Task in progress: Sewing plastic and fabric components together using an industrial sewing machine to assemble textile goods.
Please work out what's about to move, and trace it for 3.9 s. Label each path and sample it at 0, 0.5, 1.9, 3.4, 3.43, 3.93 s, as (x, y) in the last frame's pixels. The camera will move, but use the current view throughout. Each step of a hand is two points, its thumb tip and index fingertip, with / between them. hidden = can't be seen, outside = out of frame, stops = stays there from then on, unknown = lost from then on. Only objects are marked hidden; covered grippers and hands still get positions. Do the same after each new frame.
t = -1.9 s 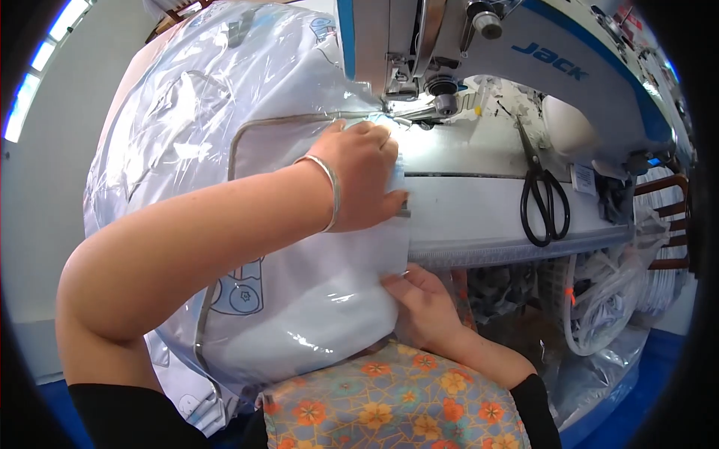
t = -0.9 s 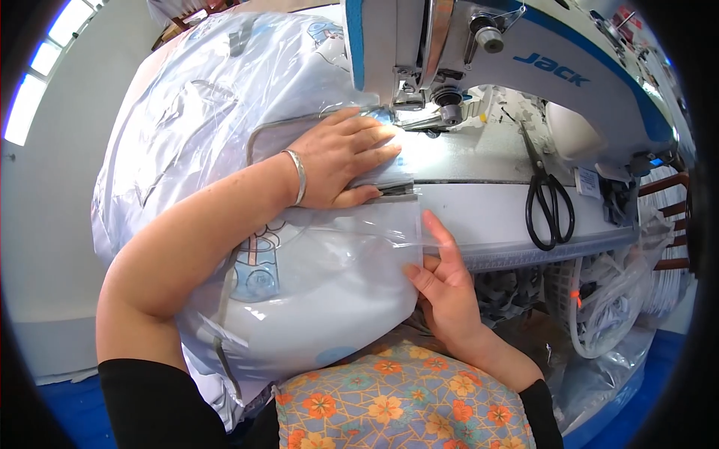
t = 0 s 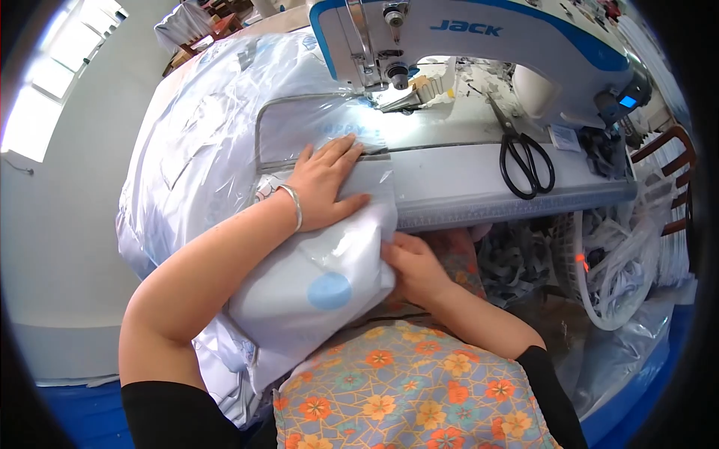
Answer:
pale blue printed fabric cover with clear plastic panel: (264, 185) (275, 210) (290, 158) (375, 187) stops
white fabric strap: hidden hidden hidden (612, 254) (613, 242) (503, 185)
left hand: (361, 200)/(356, 146) (352, 183)/(347, 174) (363, 173)/(371, 139) (568, 275)/(581, 249) (565, 264)/(571, 247) (511, 184)/(496, 197)
right hand: (376, 243)/(359, 240) (402, 257)/(393, 259) (436, 233)/(425, 222) (637, 279)/(636, 273) (643, 273)/(642, 267) (507, 192)/(507, 200)

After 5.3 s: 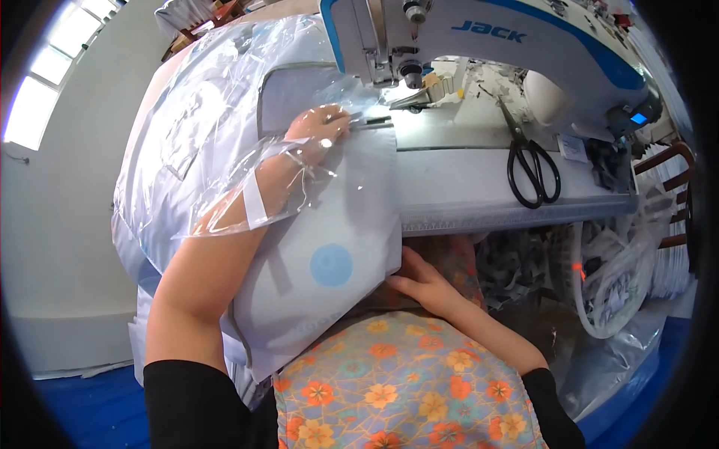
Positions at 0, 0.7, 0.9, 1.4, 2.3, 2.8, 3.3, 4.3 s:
pale blue printed fabric cover with clear plastic panel: (281, 208) (293, 196) (292, 198) (293, 198) (291, 178) (278, 157) (271, 169) (263, 170)
white fabric strap: (254, 196) (253, 194) (251, 189) (252, 193) (268, 200) hidden hidden hidden
left hand: (346, 123)/(346, 128) (354, 132)/(353, 135) (364, 123)/(361, 125) (373, 124)/(372, 122) (357, 141)/(363, 115) (372, 190)/(407, 167) (373, 154)/(384, 130) (367, 149)/(378, 122)
right hand: (389, 276)/(382, 243) (460, 233)/(434, 194) (449, 192)/(410, 136) (414, 132)/(404, 116) (396, 164)/(387, 149) (389, 169)/(382, 157) (403, 196)/(388, 189) (407, 127)/(398, 114)

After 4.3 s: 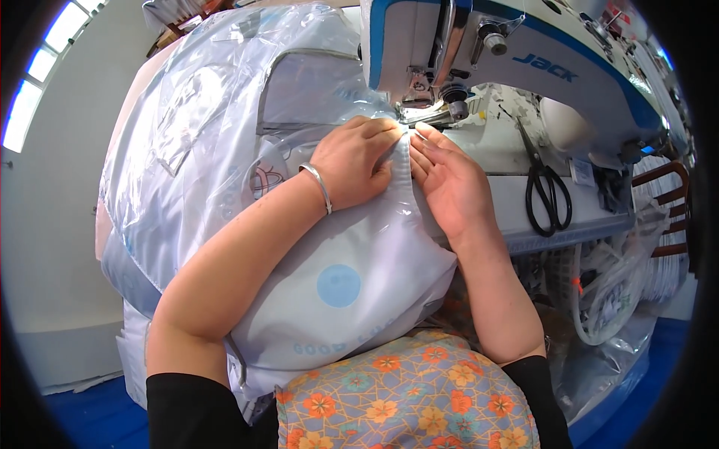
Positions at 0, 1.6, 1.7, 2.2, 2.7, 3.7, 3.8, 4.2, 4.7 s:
pale blue printed fabric cover with clear plastic panel: (270, 180) (273, 168) (275, 167) (277, 159) (266, 176) (267, 201) (273, 208) (280, 227) (285, 251)
left hand: (382, 162)/(396, 133) (383, 158)/(393, 143) (385, 157)/(395, 140) (386, 171)/(394, 147) (359, 176)/(374, 153) (390, 182)/(389, 169) (395, 219)/(396, 186) (317, 320)/(312, 280) (225, 268)/(237, 243)
right hand: (432, 142)/(417, 126) (436, 196)/(427, 177) (434, 200)/(425, 183) (421, 191)/(413, 179) (466, 223)/(423, 203) (410, 234)/(396, 185) (416, 230)/(404, 180) (439, 299)/(433, 276) (398, 305)/(383, 280)

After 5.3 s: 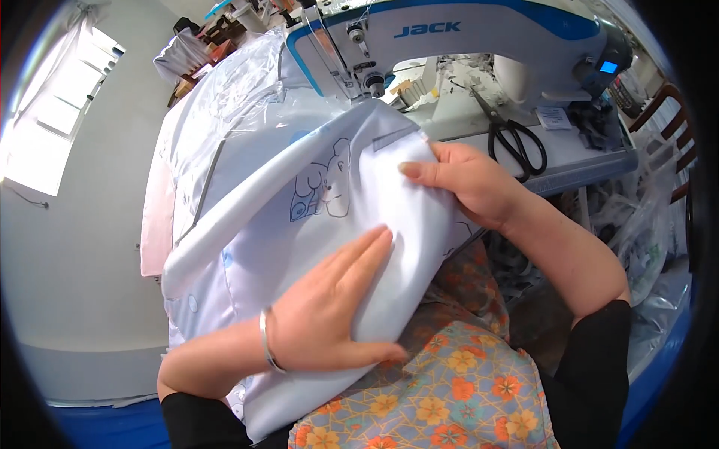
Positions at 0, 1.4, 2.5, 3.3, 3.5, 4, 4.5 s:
pale blue printed fabric cover with clear plastic panel: (286, 213) (286, 203) (309, 204) (317, 210) (318, 207) (314, 197) (321, 212)
left hand: (376, 309)/(385, 247) (361, 157)/(366, 142) (346, 132)/(353, 123) (333, 128)/(342, 115) (340, 131)/(349, 121) (347, 139)/(350, 134) (365, 148)/(362, 145)
right hand: (409, 172)/(388, 170) (416, 146)/(400, 137) (397, 166)/(377, 150) (371, 187)/(362, 152) (370, 187)/(361, 150) (375, 196)/(361, 155) (378, 197)/(364, 161)

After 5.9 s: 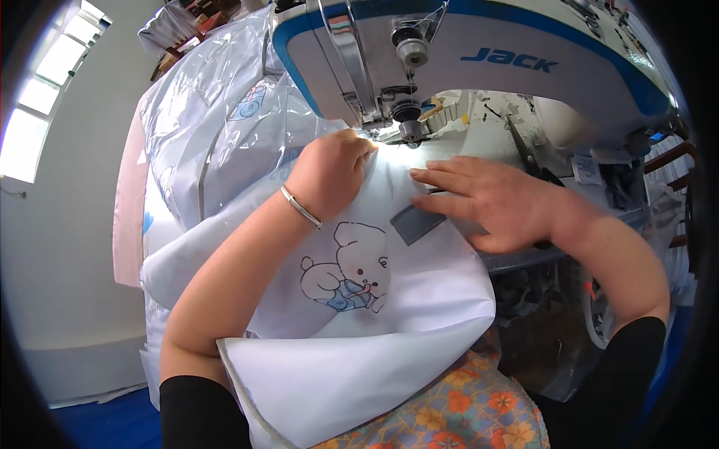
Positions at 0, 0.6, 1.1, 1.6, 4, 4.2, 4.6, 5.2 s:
pale blue printed fabric cover with clear plastic panel: (309, 241) (305, 247) (281, 222) (280, 215) (229, 232) (257, 257) (250, 268) (229, 270)
left hand: (358, 156)/(371, 150) (367, 158)/(368, 161) (370, 182)/(370, 176) (372, 183)/(370, 184) (281, 234)/(285, 215) (268, 207)/(269, 193) (257, 219)/(264, 201) (313, 254)/(323, 227)
right hand: (471, 218)/(419, 200) (379, 215)/(368, 202) (397, 236)/(384, 222) (395, 231)/(376, 218) (367, 212)/(351, 189) (367, 214)/(345, 193) (392, 255)/(362, 241) (409, 260)/(379, 257)

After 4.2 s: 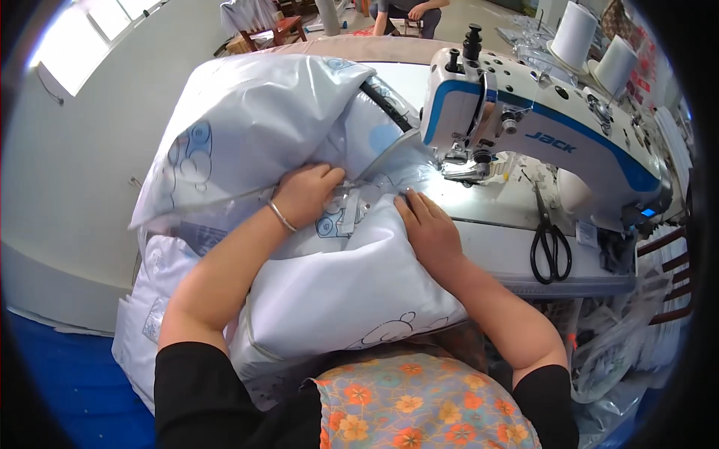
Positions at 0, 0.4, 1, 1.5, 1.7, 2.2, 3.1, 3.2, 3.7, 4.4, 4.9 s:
pale blue printed fabric cover with clear plastic panel: (309, 230) (304, 235) (288, 229) (329, 200) (329, 208) (337, 218) (333, 198) (331, 195) (332, 202) (313, 210) (311, 212)
left hand: (331, 193)/(338, 181) (320, 199)/(332, 186) (368, 238)/(388, 217) (384, 247)/(401, 226) (402, 237)/(413, 221) (420, 262)/(424, 254) (421, 238)/(422, 235) (418, 236)/(421, 232) (426, 230)/(427, 224) (369, 124)/(376, 104) (327, 169)/(341, 153)
right hand: (414, 223)/(404, 201) (430, 256)/(414, 237) (439, 266)/(419, 255) (436, 267)/(417, 255) (435, 265)/(419, 253) (435, 282)/(425, 269) (442, 254)/(429, 242) (441, 249)/(428, 237) (438, 249)/(427, 237) (441, 234)/(425, 218) (444, 231)/(434, 219)

